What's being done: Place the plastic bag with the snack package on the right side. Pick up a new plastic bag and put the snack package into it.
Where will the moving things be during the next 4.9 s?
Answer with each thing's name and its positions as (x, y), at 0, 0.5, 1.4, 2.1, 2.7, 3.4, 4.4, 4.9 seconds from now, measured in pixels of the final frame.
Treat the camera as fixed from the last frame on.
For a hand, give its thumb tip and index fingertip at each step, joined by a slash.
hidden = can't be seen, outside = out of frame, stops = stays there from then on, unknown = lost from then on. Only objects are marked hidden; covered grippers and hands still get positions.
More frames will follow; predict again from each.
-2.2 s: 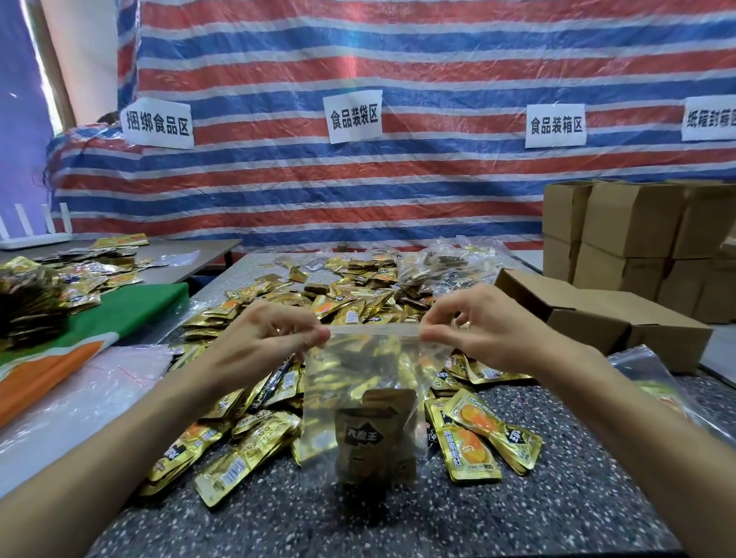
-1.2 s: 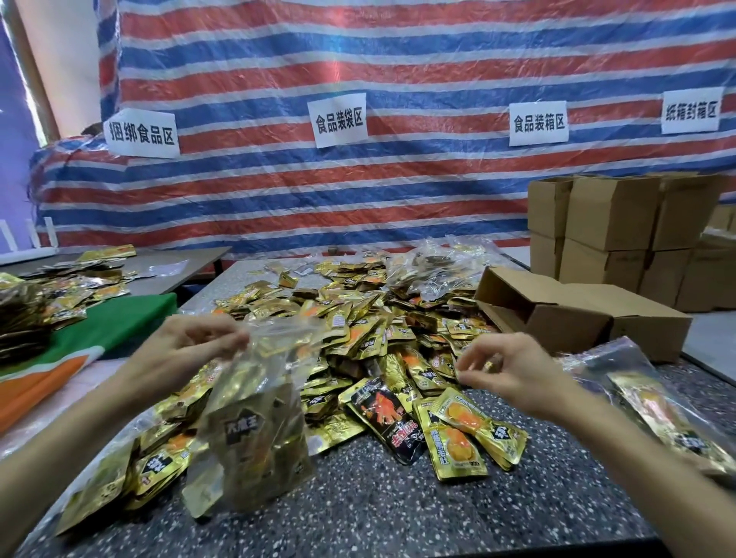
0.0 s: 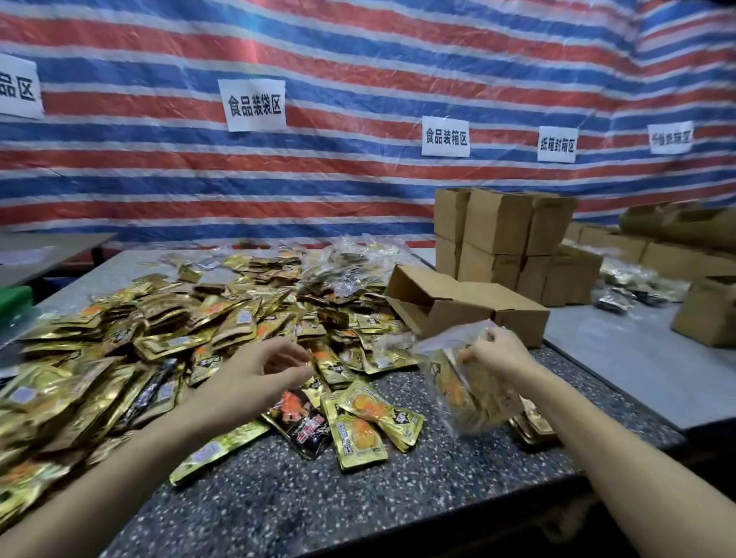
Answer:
clear zip bag with gold snack packets: (466, 380) (468, 396) hidden (390, 400) stops
clear zip bag with red seal line: hidden hidden outside outside (161, 364) (281, 435) (259, 440) (255, 412)
left hand: (312, 367)/(314, 361) (283, 418)/(288, 417) outside outside (122, 389)/(153, 380) (237, 374)/(235, 387) (192, 328)/(174, 355) (190, 385)/(207, 332)
right hand: (460, 356)/(472, 354) (461, 366)/(508, 344) (223, 399)/(220, 371) (224, 393)/(221, 380) (198, 342)/(207, 371) (252, 376)/(241, 384) (262, 354)/(258, 350) (266, 364)/(264, 350)

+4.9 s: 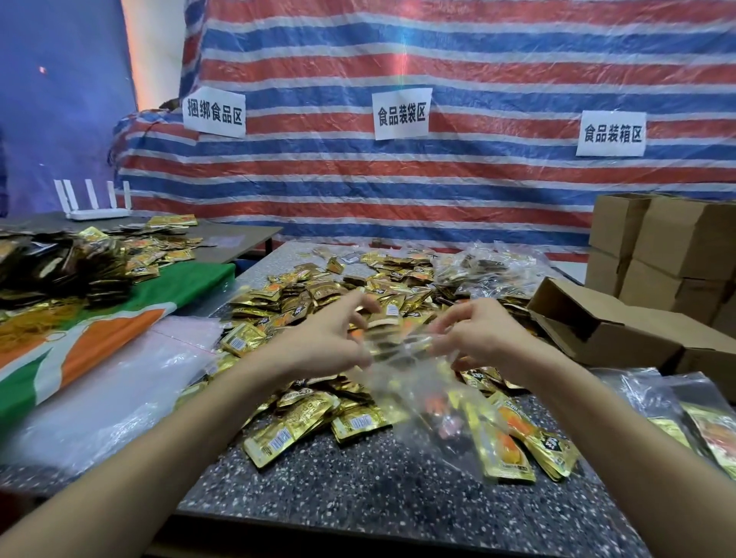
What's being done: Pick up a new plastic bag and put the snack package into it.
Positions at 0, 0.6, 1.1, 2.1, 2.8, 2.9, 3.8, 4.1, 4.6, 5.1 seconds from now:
clear zip bag with red seal line: (420, 397) (379, 373) (355, 365) (419, 389) (394, 393) (404, 395) (406, 379) (408, 379) stops
black and red snack packet bundle: (438, 413) (438, 413) (435, 415) (449, 293) (403, 420) (409, 417) (413, 408) stops
gold and orange snack packet bundle: (535, 436) (535, 436) (535, 436) (535, 436) (535, 436) (535, 436) (539, 436) (537, 438) (523, 332) (463, 239)
left hand: (372, 361)/(385, 318) (336, 343)/(340, 347) (330, 337)/(328, 342) (373, 355)/(376, 358) (372, 328)/(377, 324) (371, 326)/(376, 321) (367, 315)/(379, 314) (369, 310)/(388, 307) (378, 311)/(389, 308) (388, 303)/(391, 313)
right hand: (429, 356)/(429, 343) (429, 325)/(430, 335) (418, 407)/(441, 399) (453, 297)/(444, 290) (451, 347)/(446, 327) (451, 344)/(447, 325) (527, 425)/(528, 415) (515, 427)/(535, 418) (506, 320)/(513, 316) (468, 255)/(464, 236)

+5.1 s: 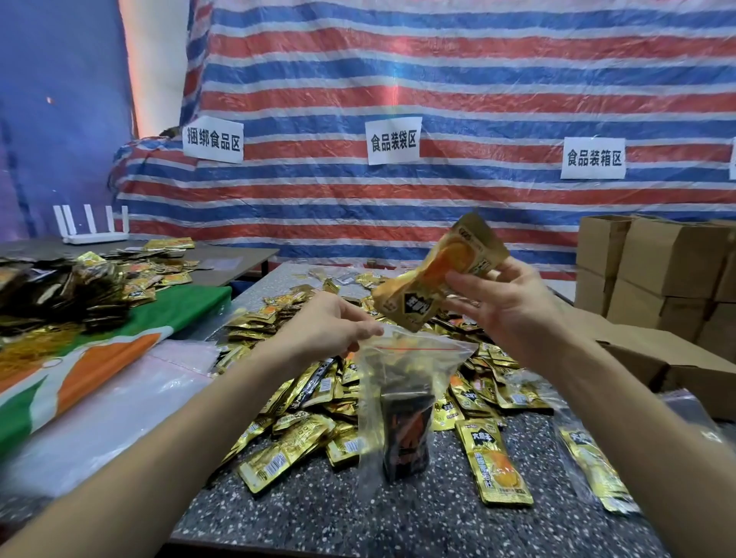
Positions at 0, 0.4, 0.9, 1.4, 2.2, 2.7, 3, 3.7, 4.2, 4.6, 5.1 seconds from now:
clear zip bag with red seal line: (403, 405) (396, 412) (387, 403) (377, 413) (375, 406) (406, 414) (405, 414) (370, 396) (359, 412) (385, 403) (375, 420)
black and red snack packet bundle: (407, 431) (399, 433) (395, 437) (382, 459) (394, 419) (431, 421) (429, 418) (386, 417) (372, 428) (403, 435) (399, 431)
gold and orange snack packet bundle: (443, 273) (428, 320) (398, 375) (395, 393) (366, 434) (401, 449) (403, 443) (342, 422) (335, 434) (355, 423) (370, 455)
left hand: (380, 326)/(383, 336) (369, 318)/(377, 335) (370, 313)/(376, 328) (361, 312)/(366, 331) (350, 335)/(343, 336) (342, 355)/(342, 350) (363, 350)/(363, 352) (364, 319)/(365, 315) (350, 326)/(350, 330) (349, 316)/(348, 319) (351, 331)/(353, 335)
right hand: (453, 282)/(449, 264) (428, 331)/(425, 310) (404, 360)/(403, 327) (408, 369)/(401, 365) (419, 365)/(412, 336) (449, 340)/(449, 335) (430, 344)/(426, 315) (364, 323)/(363, 322) (367, 355)/(368, 355) (385, 337)/(385, 333) (358, 334)/(359, 339)

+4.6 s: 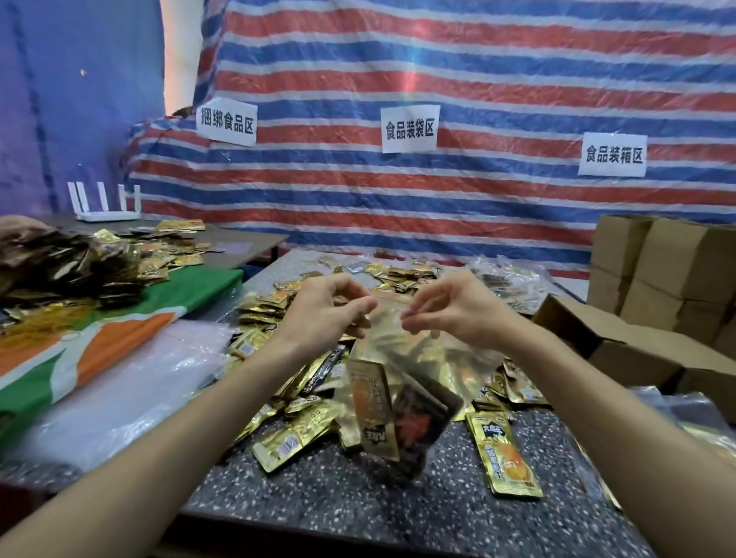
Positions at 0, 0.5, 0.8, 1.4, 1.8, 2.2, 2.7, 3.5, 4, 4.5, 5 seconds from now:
clear zip bag with red seal line: (403, 391) (395, 407) (391, 410) (394, 413) (398, 415) (403, 400) (411, 395) (425, 397) (422, 397) (421, 404) (417, 405)
black and red snack packet bundle: (420, 423) (416, 419) (413, 418) (417, 421) (417, 422) (422, 421) (423, 422) (446, 425) stops
gold and orange snack packet bundle: (373, 410) (390, 441) (389, 441) (393, 443) (397, 443) (389, 433) (396, 428) (408, 433) stops
left hand: (370, 303)/(368, 306) (370, 318)/(373, 322) (371, 319)/(369, 323) (377, 321)/(376, 324) (377, 320)/(376, 325) (382, 314)/(383, 317) (367, 314)/(372, 318) (365, 326)/(365, 323) (363, 328)/(364, 333) (377, 330)/(379, 331) (381, 330)/(377, 335)
right hand: (405, 326)/(405, 322) (377, 322)/(378, 327) (373, 322)/(372, 327) (375, 327)/(376, 329) (377, 328)/(378, 331) (412, 327)/(418, 333) (434, 336)/(434, 339) (479, 349)/(476, 351) (476, 334)/(475, 349) (370, 333)/(377, 329) (386, 330)/(389, 330)

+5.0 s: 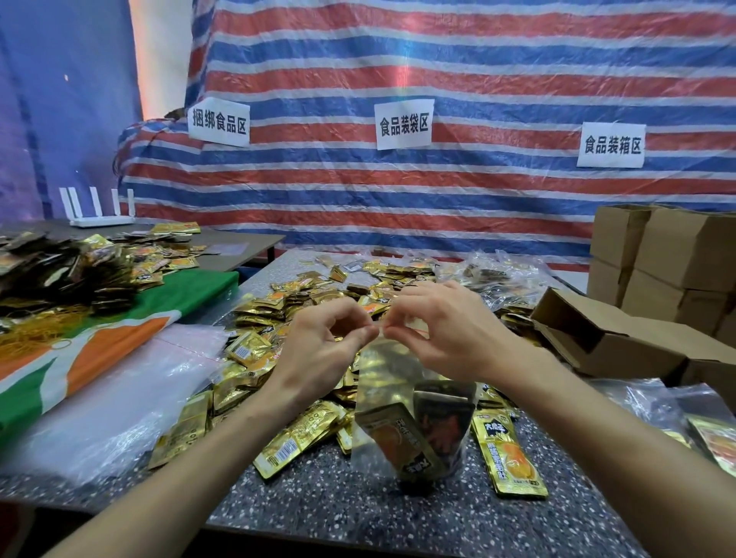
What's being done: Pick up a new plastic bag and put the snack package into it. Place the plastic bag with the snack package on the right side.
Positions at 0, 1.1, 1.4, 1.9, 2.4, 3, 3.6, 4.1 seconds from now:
clear zip bag with red seal line: (414, 408) (430, 393) (442, 390) (521, 379) (637, 407) (631, 439) (515, 405) (515, 405)
black and red snack packet bundle: (444, 426) (441, 422) (441, 420) (487, 410) (639, 435) (680, 505) hidden hidden
gold and orange snack packet bundle: (400, 442) (407, 432) (413, 430) (480, 417) (612, 437) (616, 450) (572, 430) (572, 430)
left hand: (377, 330)/(373, 335) (365, 325)/(365, 331) (361, 327)/(363, 331) (414, 310)/(415, 313) (549, 312)/(541, 313) (350, 431)/(356, 432) (217, 391)/(216, 380) (123, 407)/(120, 429)
right hand: (382, 329)/(386, 330) (480, 330)/(471, 330) (488, 327)/(487, 333) (539, 327)/(539, 336) (677, 323)/(677, 338) (609, 384)/(632, 379) (369, 365)/(370, 342) (337, 382)/(331, 367)

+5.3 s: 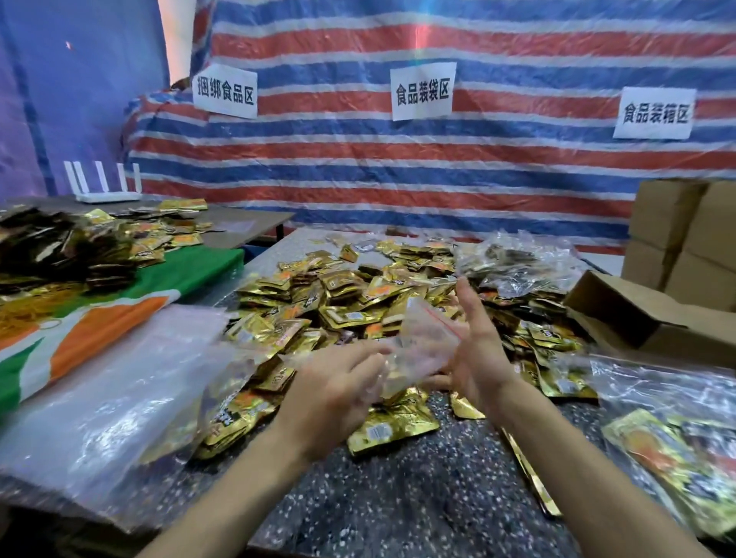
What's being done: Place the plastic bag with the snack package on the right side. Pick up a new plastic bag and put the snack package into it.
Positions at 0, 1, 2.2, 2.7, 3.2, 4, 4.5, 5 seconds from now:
clear zip bag with red seal line: (408, 347) (400, 344) (429, 315) (437, 325) (437, 330) (383, 361) (394, 353) (429, 356)
gold snack packet bundle: hidden hidden hidden hidden hidden hidden (425, 269) (464, 220)
left hand: (389, 369)/(382, 372) (431, 271)/(402, 299) (403, 289)/(405, 299) (417, 264)/(414, 273) (412, 283)/(404, 268) (401, 299)/(401, 304) (382, 304)/(375, 283) (420, 314)/(425, 294)
right hand: (443, 284)/(401, 327) (408, 271)/(404, 288) (442, 284)/(441, 289) (442, 297)/(444, 294) (461, 298)/(454, 306) (384, 330)/(391, 302) (443, 259)/(434, 250) (502, 201)/(491, 201)

